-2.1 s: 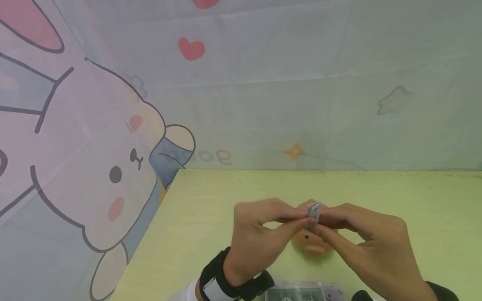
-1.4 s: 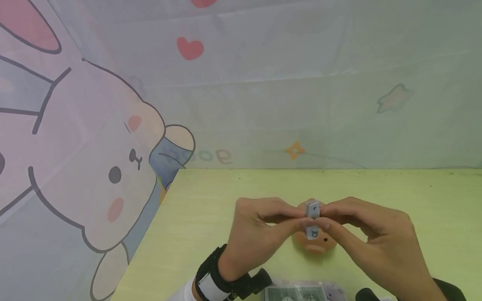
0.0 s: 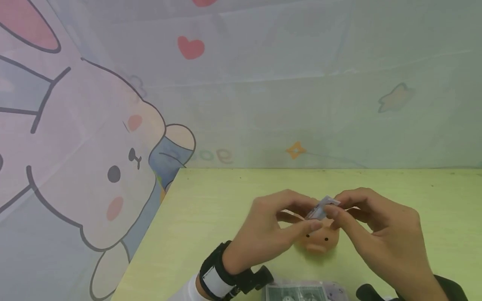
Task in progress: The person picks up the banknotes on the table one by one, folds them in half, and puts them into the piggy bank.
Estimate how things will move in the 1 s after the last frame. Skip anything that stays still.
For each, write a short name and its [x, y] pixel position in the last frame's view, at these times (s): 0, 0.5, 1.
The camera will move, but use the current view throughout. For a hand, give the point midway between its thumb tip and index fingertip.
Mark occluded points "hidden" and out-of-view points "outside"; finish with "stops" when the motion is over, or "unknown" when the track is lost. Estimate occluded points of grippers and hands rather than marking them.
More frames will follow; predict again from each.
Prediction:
blue 10 banknote: [322, 209] [334, 202] [332, 194]
right hand: [330, 206] [326, 205] [323, 191]

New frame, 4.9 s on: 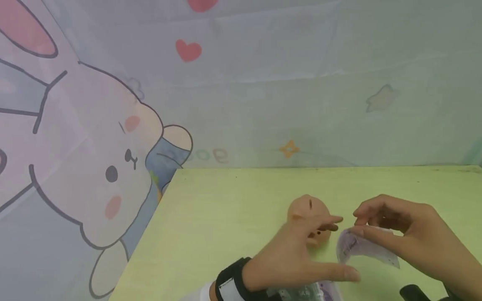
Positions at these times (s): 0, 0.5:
purple 5 banknote: [367, 245] [318, 203]
left hand: [347, 238] [305, 194]
right hand: [354, 219] [349, 183]

